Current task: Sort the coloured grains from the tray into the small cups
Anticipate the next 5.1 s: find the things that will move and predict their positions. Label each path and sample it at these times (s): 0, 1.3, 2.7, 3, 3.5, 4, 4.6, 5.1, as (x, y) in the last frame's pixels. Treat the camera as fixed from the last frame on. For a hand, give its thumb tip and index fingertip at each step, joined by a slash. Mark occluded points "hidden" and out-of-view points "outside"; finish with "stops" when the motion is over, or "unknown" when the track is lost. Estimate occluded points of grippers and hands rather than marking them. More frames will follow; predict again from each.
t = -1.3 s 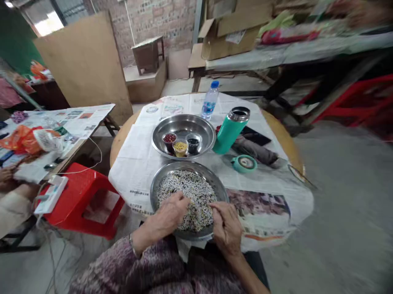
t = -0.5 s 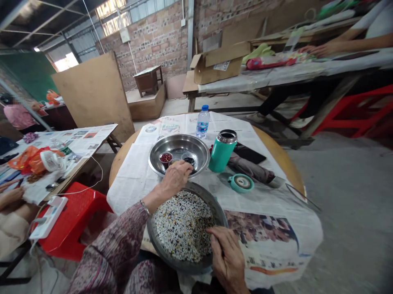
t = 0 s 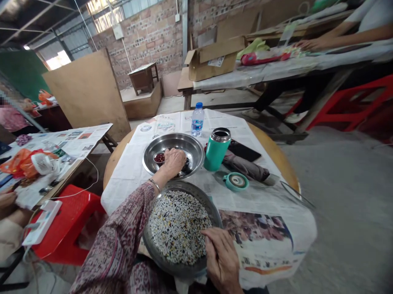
left hand: (183, 158)/(182, 161) (185, 177)/(184, 181) (160, 226)/(163, 229) (173, 233)/(184, 233) (176, 226)/(183, 229) (186, 244)/(194, 245) (199, 235)/(202, 223) (172, 258)/(168, 254)

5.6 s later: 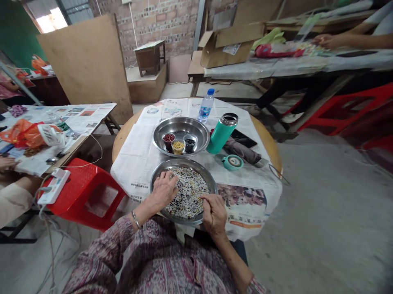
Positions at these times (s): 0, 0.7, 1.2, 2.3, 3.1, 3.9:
left hand: (177, 188)/(179, 179) (177, 187)/(185, 186) (162, 179)/(167, 181) stops
right hand: (206, 201)/(199, 199) (207, 200)/(200, 195) (170, 207)/(167, 204) (186, 190)/(184, 183) (181, 177)/(178, 178) (196, 183)/(190, 182)

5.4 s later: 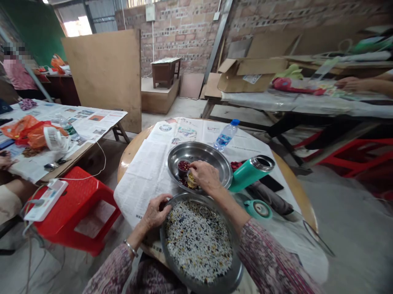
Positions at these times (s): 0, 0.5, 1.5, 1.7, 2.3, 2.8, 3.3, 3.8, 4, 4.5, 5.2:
right hand: (191, 168)/(189, 168) (188, 165)/(188, 167) (187, 230)/(182, 228) (183, 247)/(180, 248) (191, 167)/(188, 166) (195, 173)/(193, 174) (193, 175)/(191, 176) (197, 176)/(194, 178) (193, 214)/(190, 216) (205, 216)/(201, 214) (185, 225)/(180, 224)

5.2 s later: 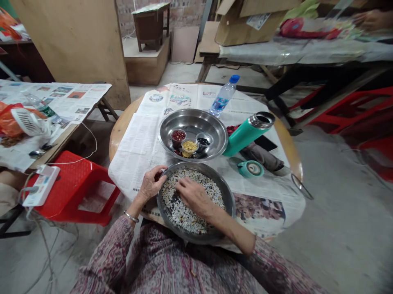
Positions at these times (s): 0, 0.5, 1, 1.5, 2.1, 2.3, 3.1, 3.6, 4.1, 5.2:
right hand: (180, 191)/(175, 191) (188, 196)/(186, 198) (197, 195)/(187, 191) (176, 198)/(169, 200) (197, 207)/(190, 203) (188, 221)/(181, 221) (188, 211)/(181, 210) (199, 199)/(186, 191) (178, 203)/(171, 204) (193, 201)/(185, 202)

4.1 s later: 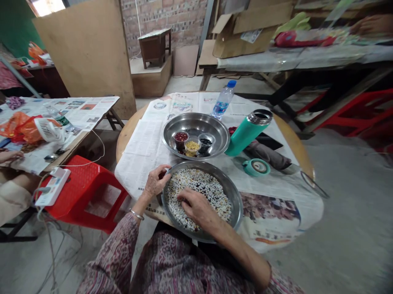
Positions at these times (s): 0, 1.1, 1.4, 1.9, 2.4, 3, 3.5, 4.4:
right hand: (183, 202)/(175, 202) (198, 200)/(190, 201) (209, 198)/(207, 195) (204, 200)/(189, 199) (208, 140)/(206, 142) (204, 140)/(203, 142) (196, 200)/(196, 205) (204, 182)/(198, 183)

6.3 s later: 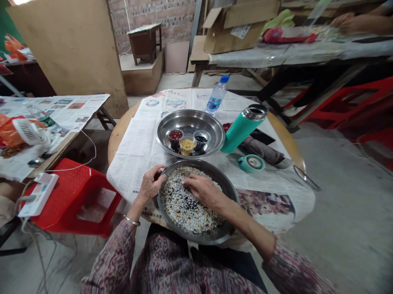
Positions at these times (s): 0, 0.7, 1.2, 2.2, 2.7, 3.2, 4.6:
left hand: (165, 176)/(167, 169) (188, 218)/(195, 199) (212, 215)/(220, 215) (199, 207)/(206, 210) (212, 204)/(218, 204) (194, 219)/(206, 205) (185, 192)/(185, 182)
right hand: (189, 185)/(181, 187) (216, 209)/(211, 206) (230, 211)/(222, 203) (230, 211)/(220, 204) (230, 212)/(222, 201) (229, 212)/(221, 202) (229, 212)/(221, 206)

